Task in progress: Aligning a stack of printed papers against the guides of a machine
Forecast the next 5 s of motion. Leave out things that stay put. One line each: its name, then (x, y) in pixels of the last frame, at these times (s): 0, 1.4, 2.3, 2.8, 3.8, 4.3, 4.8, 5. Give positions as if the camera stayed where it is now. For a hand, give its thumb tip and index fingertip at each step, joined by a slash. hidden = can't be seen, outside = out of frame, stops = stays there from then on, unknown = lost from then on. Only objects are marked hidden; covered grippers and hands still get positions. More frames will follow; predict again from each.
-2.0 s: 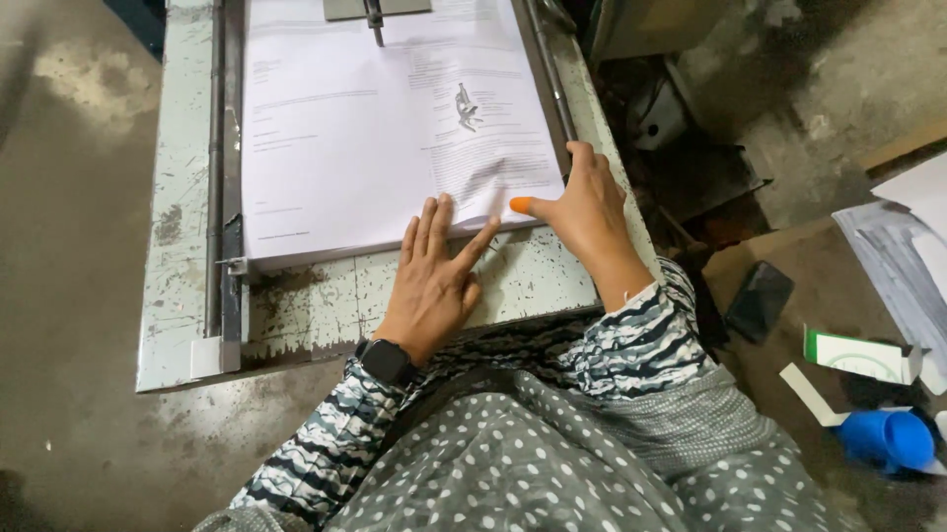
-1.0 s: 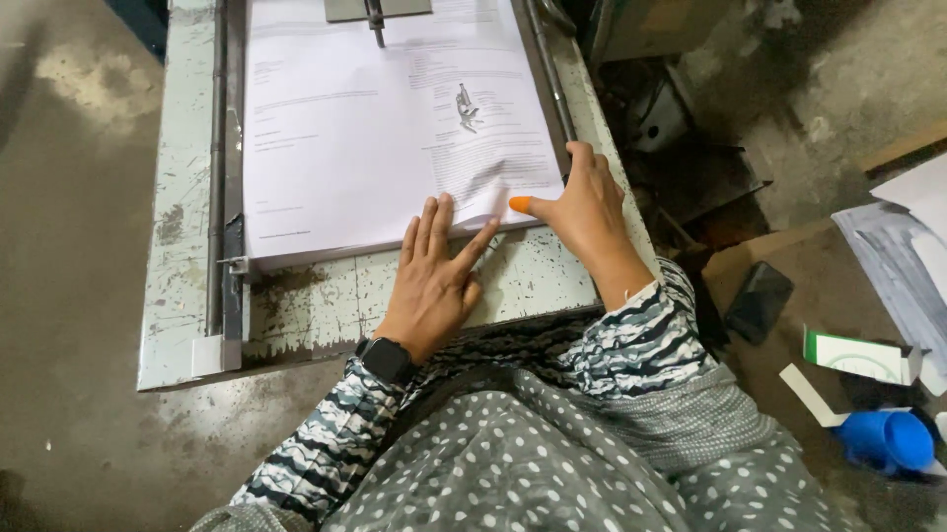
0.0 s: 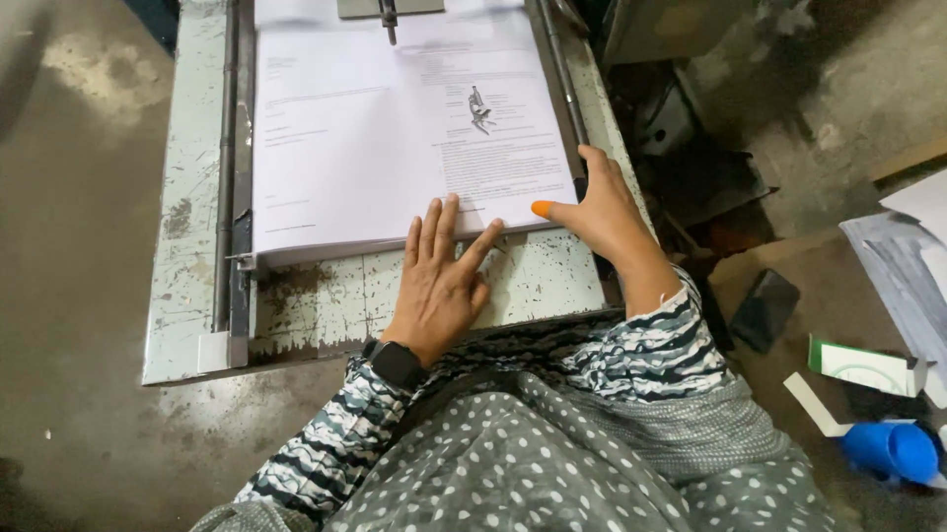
stack of printed white paper sheets: (407, 115) (388, 109) (370, 123) (359, 104) (371, 103) stops
left hand: (477, 278)/(499, 220) (476, 279)/(491, 225) (460, 278)/(472, 219) (454, 270)/(464, 214) (457, 280)/(472, 222) (453, 278)/(471, 221) (456, 281)/(475, 219) (460, 280)/(479, 221)
right hand: (543, 211)/(584, 148) (525, 208)/(579, 152) (504, 203)/(550, 139) (508, 200)/(550, 136) (506, 196)/(557, 142) stops

